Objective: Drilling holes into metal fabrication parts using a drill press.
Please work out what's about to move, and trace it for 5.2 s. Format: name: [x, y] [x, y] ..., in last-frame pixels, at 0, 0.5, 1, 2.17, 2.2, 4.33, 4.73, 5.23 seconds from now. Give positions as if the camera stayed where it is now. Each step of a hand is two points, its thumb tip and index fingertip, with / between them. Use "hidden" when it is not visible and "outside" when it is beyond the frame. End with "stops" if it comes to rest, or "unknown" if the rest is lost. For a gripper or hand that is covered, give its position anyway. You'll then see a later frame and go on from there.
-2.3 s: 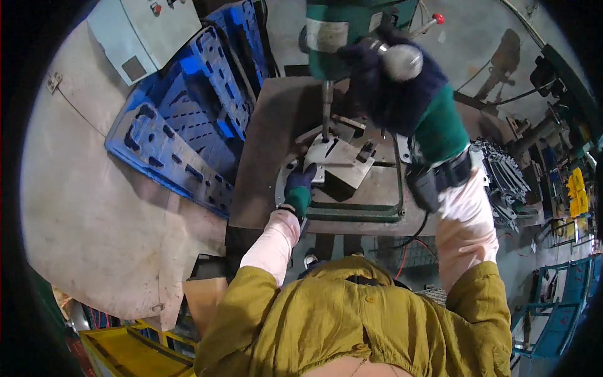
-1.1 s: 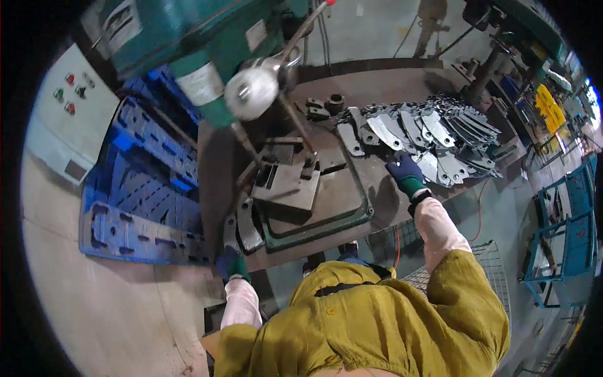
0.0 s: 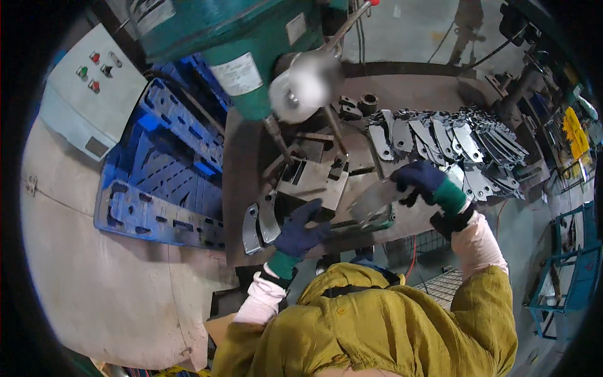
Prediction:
drill press feed lever with white-wrapped grip: [303, 87] [343, 64] [350, 61] [346, 115] [347, 115] [366, 52] [372, 53] [372, 53]
curved metal plate with holes: [374, 199] [289, 206] [286, 187] [286, 186] [285, 186] [278, 207] [248, 227] [246, 226]
left hand: [321, 226]/[314, 206] [298, 221]/[293, 219] [292, 192]/[293, 196] [296, 195]/[287, 201] [295, 196]/[287, 200] [283, 221]/[277, 211] [246, 239]/[243, 237] [249, 239]/[239, 235]
right hand: [405, 189]/[390, 177] [336, 84]/[292, 101] [293, 44]/[244, 80] [323, 129]/[330, 120] [323, 128]/[330, 119] [327, 60]/[276, 92] [396, 134]/[372, 148] [422, 168]/[426, 168]

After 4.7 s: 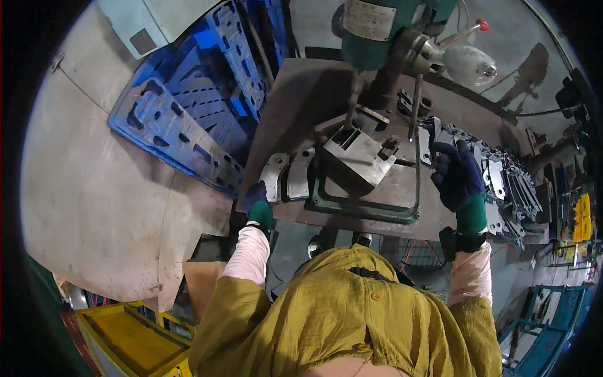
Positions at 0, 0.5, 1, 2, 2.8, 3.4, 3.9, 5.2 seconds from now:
drill press feed lever with white-wrapped grip: [468, 65] [468, 65] [468, 65] [468, 65] [420, 102] [396, 130] [408, 111] [424, 82]
curved metal plate with holes: [443, 144] [443, 144] [445, 144] [337, 178] [332, 148] stops
left hand: [262, 189]/[258, 186] [265, 189]/[256, 182] [259, 201]/[242, 193] [319, 211]/[322, 188] [330, 154]/[328, 159] [334, 153]/[331, 162] [333, 158]/[322, 161] [331, 156]/[324, 160]
right hand: [462, 140]/[437, 143] [454, 182]/[457, 184] [433, 153]/[437, 145] [417, 126]/[394, 119] [436, 64]/[410, 57] [385, 118]/[381, 119] [395, 109]/[402, 107] [416, 79]/[423, 68]

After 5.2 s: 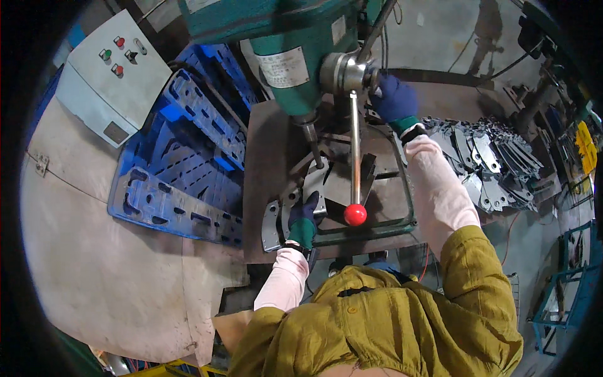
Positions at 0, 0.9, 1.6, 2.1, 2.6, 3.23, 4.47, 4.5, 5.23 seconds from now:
drill press feed lever with white-wrapped grip: [382, 90] [317, 90] [393, 73] [393, 73] [393, 73] [393, 73] [361, 175] [358, 175] [363, 123]
curved metal plate with holes: [315, 184] [309, 188] [258, 232] [262, 224] [270, 222] stops
curved metal plate with holes: [444, 144] [444, 144] [446, 146] [432, 140] [436, 167] [334, 214] [318, 183] stops
left hand: [316, 192]/[312, 195] [308, 202]/[306, 195] [269, 261]/[255, 250] [261, 240]/[255, 235] [267, 233]/[256, 232] [325, 230]/[332, 224] [321, 195]/[319, 190] [320, 198]/[317, 191] [320, 204]/[308, 200]
right hand: [371, 92]/[374, 77] [370, 88]/[332, 90] [419, 152]/[420, 148] [440, 139]/[442, 132] [461, 166]/[457, 158] [352, 176]/[344, 166] [346, 165]/[331, 142] [345, 167]/[331, 145] [349, 126]/[357, 119]

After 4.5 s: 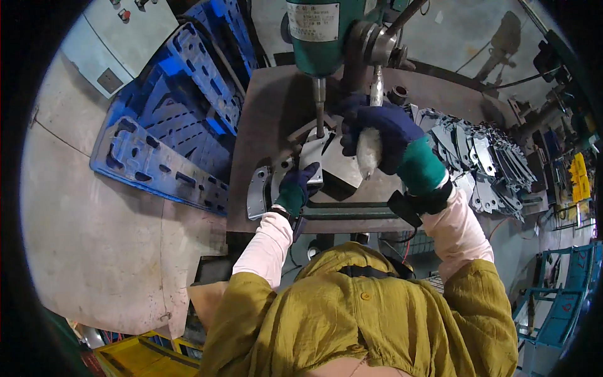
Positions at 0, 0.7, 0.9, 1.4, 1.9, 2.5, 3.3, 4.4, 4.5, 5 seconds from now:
drill press feed lever with white-wrapped grip: [369, 146] [375, 99] [381, 95] [385, 90] [406, 57] [380, 94] [411, 50] stops
curved metal plate with holes: [312, 155] [309, 154] [313, 153] [313, 155] [313, 154] [312, 154] [260, 187] [254, 191] [257, 189] [242, 195]
curved metal plate with holes: hidden hidden hidden hidden hidden hidden hidden [458, 141] [461, 142] [456, 127]
left hand: [315, 169]/[312, 163] [312, 177]/[299, 172] [312, 175]/[304, 171] [313, 164]/[312, 170] [313, 159]/[312, 170] [310, 162]/[302, 169] [258, 202]/[252, 196] [247, 203]/[233, 198] [247, 207]/[231, 202] [258, 212]/[248, 203]
right hand: [355, 136]/[343, 112] [360, 100]/[367, 95] [366, 97]/[374, 90] [373, 94]/[381, 82] [394, 57]/[400, 49] [364, 104]/[368, 97] [414, 77]/[378, 87] [451, 162]/[467, 153] [450, 159]/[464, 151] [462, 139]/[465, 142]

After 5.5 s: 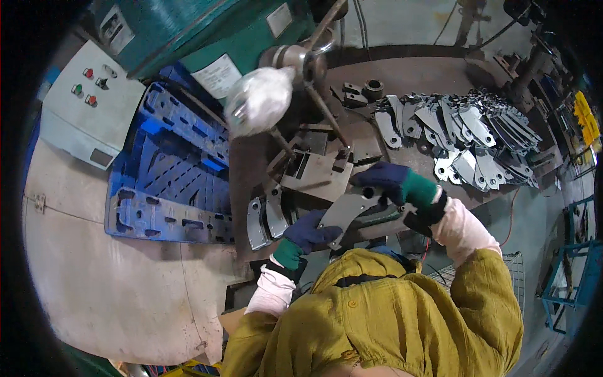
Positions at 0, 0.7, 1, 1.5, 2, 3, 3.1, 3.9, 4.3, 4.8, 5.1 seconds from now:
drill press feed lever with white-wrapped grip: [259, 99] [317, 60] [321, 56] [331, 165] [339, 119] [334, 103] [335, 101] [347, 88] [318, 162] [302, 64] [214, 132]
curved metal plate with holes: [346, 211] [293, 178] [292, 178] [296, 178] [298, 174] [294, 176] [294, 176] [301, 176] [297, 175] [291, 189] [269, 206]
left hand: [334, 231]/[338, 217] [298, 187]/[301, 189] [301, 198]/[299, 189] [300, 190]/[300, 192] [303, 184]/[294, 189] [294, 189]/[293, 190] [297, 187]/[296, 189] [301, 184]/[298, 193] [300, 182]/[299, 189] [288, 210]/[283, 200] [268, 236]/[259, 224]
right hand: [374, 194]/[354, 184] [291, 26]/[220, 74] [284, 41]/[230, 73] [303, 169]/[286, 146] [318, 135]/[318, 130] [322, 111]/[326, 99] [326, 110]/[331, 98] [336, 95]/[339, 81] [296, 133]/[280, 134] [327, 66]/[280, 89] [421, 121]/[394, 133]

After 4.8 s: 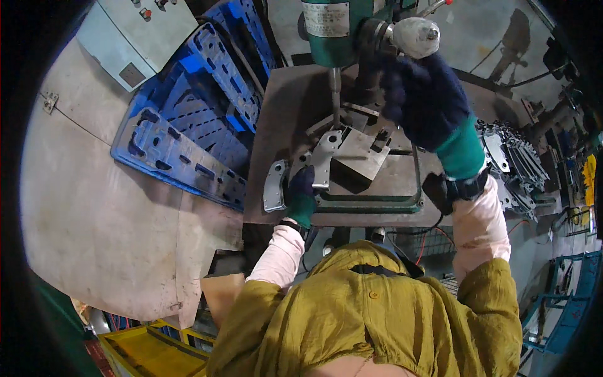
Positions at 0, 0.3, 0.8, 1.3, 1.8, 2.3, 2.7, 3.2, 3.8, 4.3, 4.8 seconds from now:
drill press feed lever with white-wrapped grip: [416, 37] [315, 58] [315, 58] [315, 58] [315, 58] [315, 58] [315, 58] [413, 38] [392, 118] [390, 106] [397, 96]
curved metal plate with holes: [323, 158] [291, 173] [269, 186] [262, 188] [267, 185] [274, 185] stops
curved metal plate with holes: hidden hidden [461, 142] [461, 142] [467, 142] [446, 158] [355, 189] [329, 152] stops
left hand: [315, 177]/[311, 167] [282, 202]/[277, 187] [259, 208]/[256, 198] [259, 198]/[250, 191] [261, 210]/[253, 207] [315, 199]/[318, 188] [348, 208]/[353, 196] [330, 161]/[330, 165] [326, 159]/[325, 158] [329, 158]/[325, 164] [332, 161]/[319, 163]
right hand: [428, 47]/[382, 49] [467, 122]/[441, 126] [472, 167]/[456, 167] [450, 166]/[468, 155] [467, 151]/[471, 152] [475, 152]/[468, 148] [394, 156]/[383, 144] [431, 11]/[382, 14] [392, 73]/[355, 71] [371, 109]/[371, 105] [380, 98]/[389, 93]

